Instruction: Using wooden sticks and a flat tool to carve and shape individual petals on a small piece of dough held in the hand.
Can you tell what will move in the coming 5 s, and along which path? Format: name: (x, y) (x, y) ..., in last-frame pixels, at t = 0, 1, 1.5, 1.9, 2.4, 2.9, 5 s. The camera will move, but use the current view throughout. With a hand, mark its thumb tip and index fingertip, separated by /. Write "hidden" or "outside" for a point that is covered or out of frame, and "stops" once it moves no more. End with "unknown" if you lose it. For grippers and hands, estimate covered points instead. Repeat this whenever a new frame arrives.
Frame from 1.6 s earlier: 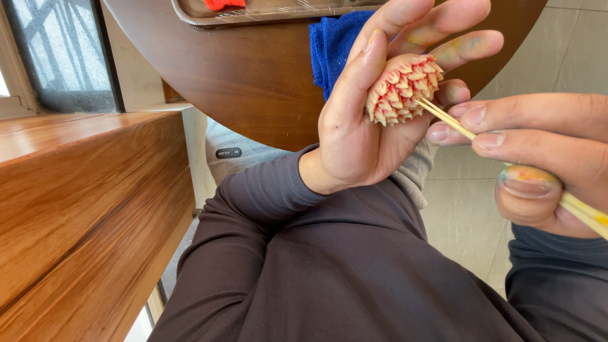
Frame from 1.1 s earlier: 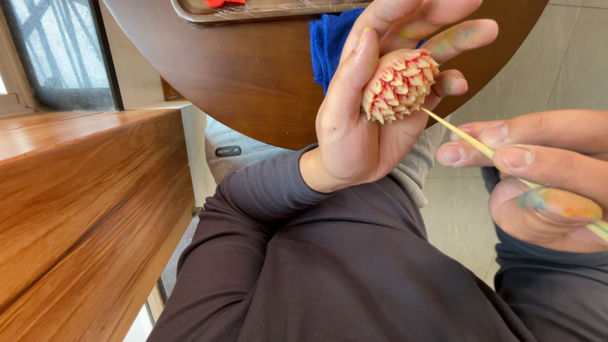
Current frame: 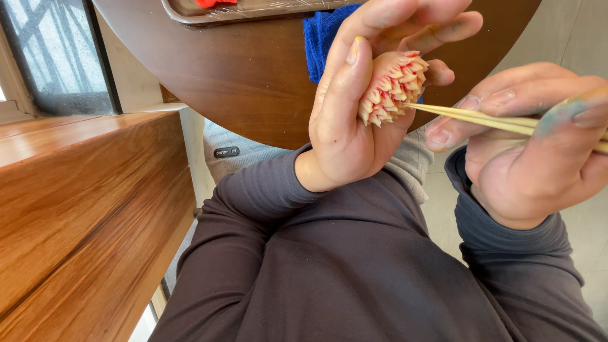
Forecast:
red and cream dough flower: (392, 87) (394, 86) (395, 83) (346, 60) (251, 63) (202, 75) (275, 44)
pair of pointed wooden sticks: (518, 125) (518, 124) (517, 122) (570, 56) (454, 20) outside outside
left hand: (360, 45)/(415, 5) (367, 36)/outside (368, 26)/outside (319, 7)/outside (220, 32)/outside (165, 48)/(173, 8) (246, 3)/outside
right hand: (599, 105)/(502, 105) (599, 104)/(495, 105) (600, 105)/(507, 102) outside/(581, 41) outside outside unknown

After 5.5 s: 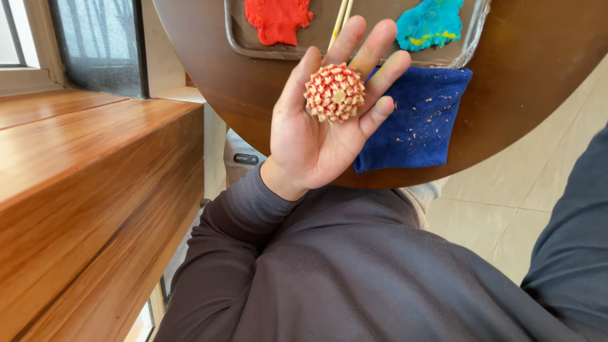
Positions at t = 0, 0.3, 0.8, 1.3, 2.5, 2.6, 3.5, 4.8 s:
red and cream dough flower: (334, 93) (333, 104) (357, 117) (379, 139) (407, 156) (407, 157) (410, 159) (414, 164)
flat teal and cream sculpting tool: hidden hidden (541, 92) outside (532, 235) (531, 235) (527, 246) (526, 253)
left hand: (315, 52)/(361, 23) (313, 64)/(360, 34) (344, 81)/(386, 53) (367, 102)/(416, 76) (396, 116)/(453, 103) (395, 116)/(452, 104) (401, 119)/(460, 109) (406, 127)/(466, 112)

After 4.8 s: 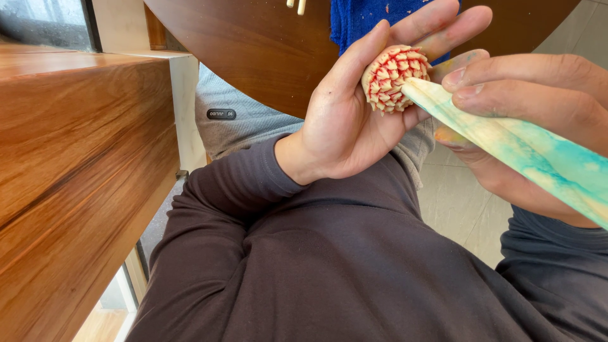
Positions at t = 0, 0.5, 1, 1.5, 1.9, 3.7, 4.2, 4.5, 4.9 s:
red and cream dough flower: (396, 79) (395, 79) (389, 73) (392, 74) (393, 73) (361, 59) (363, 70) (362, 71) (379, 82)
flat teal and cream sculpting tool: (530, 150) (528, 132) (537, 100) (528, 142) (530, 157) hidden outside outside (547, 55)
left hand: (385, 26)/(454, 4) (387, 26)/(456, 11) (378, 24)/(443, 9) (382, 22)/(449, 6) (383, 22)/(451, 6) (346, 11)/outside (350, 18)/outside (348, 19)/outside (371, 28)/(432, 13)
right hand: (441, 120)/(465, 94) (465, 136)/(479, 81) (515, 162)/(549, 72) (506, 180)/(530, 120) (486, 125)/(482, 50) unknown

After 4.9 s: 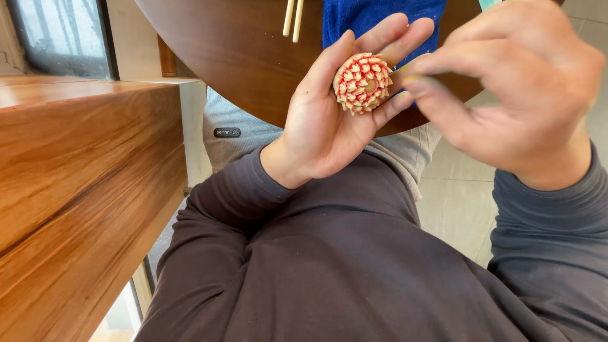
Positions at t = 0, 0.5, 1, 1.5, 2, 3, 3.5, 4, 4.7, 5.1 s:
red and cream dough flower: (363, 83) (364, 86) (366, 87) (367, 89) (354, 79) (353, 87) (353, 97) (360, 102) (364, 105) (364, 107)
left hand: (352, 36)/(405, 21) (353, 39)/(407, 22) (355, 40)/(409, 25) (357, 44)/(410, 31) (340, 35)/(395, 12) (320, 36)/(377, 35) (328, 38)/(403, 27) (340, 44)/(411, 37) (346, 50)/(415, 41) (360, 61)/(415, 44)
right hand: (411, 60)/(418, 64) (381, 64)/(399, 79) (391, 67)/(402, 77) (389, 65)/(397, 74) (413, 78)/(432, 31) (359, 100)/(356, 16) (400, 119)/(409, 56) (397, 144)/(387, 74) (406, 149)/(382, 74) (407, 150)/(379, 75)

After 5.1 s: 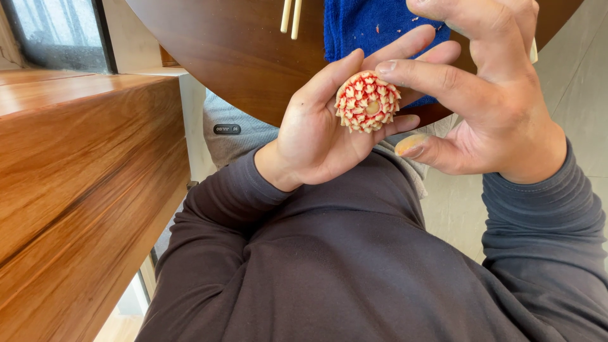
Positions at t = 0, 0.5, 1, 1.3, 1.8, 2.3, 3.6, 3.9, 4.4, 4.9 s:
red and cream dough flower: (368, 102) (368, 103) (371, 107) (373, 109) (372, 109) (360, 95) (356, 94) (355, 94) (353, 92) (352, 90)
left hand: (363, 52)/(425, 31) (364, 55)/(426, 34) (367, 58)/(429, 39) (369, 59)/(429, 44) (369, 59)/(430, 46) (352, 48)/(417, 24) (349, 47)/(415, 23) (347, 45)/(412, 21) (344, 44)/(410, 19) (342, 42)/(408, 17)
right hand: (412, 152)/(384, 67) (409, 152)/(382, 70) (406, 154)/(379, 69) (407, 162)/(375, 80) (406, 162)/(377, 76) (422, 154)/(403, 74) (415, 149)/(396, 78) (417, 157)/(398, 85) (416, 165)/(397, 93) (407, 168)/(386, 104)

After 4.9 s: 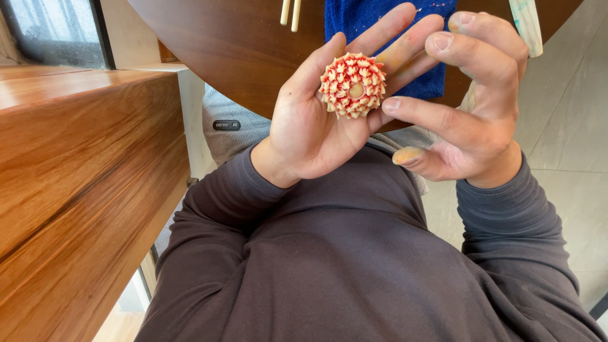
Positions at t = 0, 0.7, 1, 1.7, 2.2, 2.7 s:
left hand: (342, 37)/(410, 10) (338, 34)/(404, 7) (339, 35)/(401, 9) (334, 31)/(395, 2) (338, 33)/(398, 1) (328, 33)/outside
right hand: (409, 165)/(387, 100) (389, 169)/(370, 112) (384, 167)/(364, 111) (370, 167)/(349, 112) (365, 169)/(347, 110) (356, 165)/(343, 107)

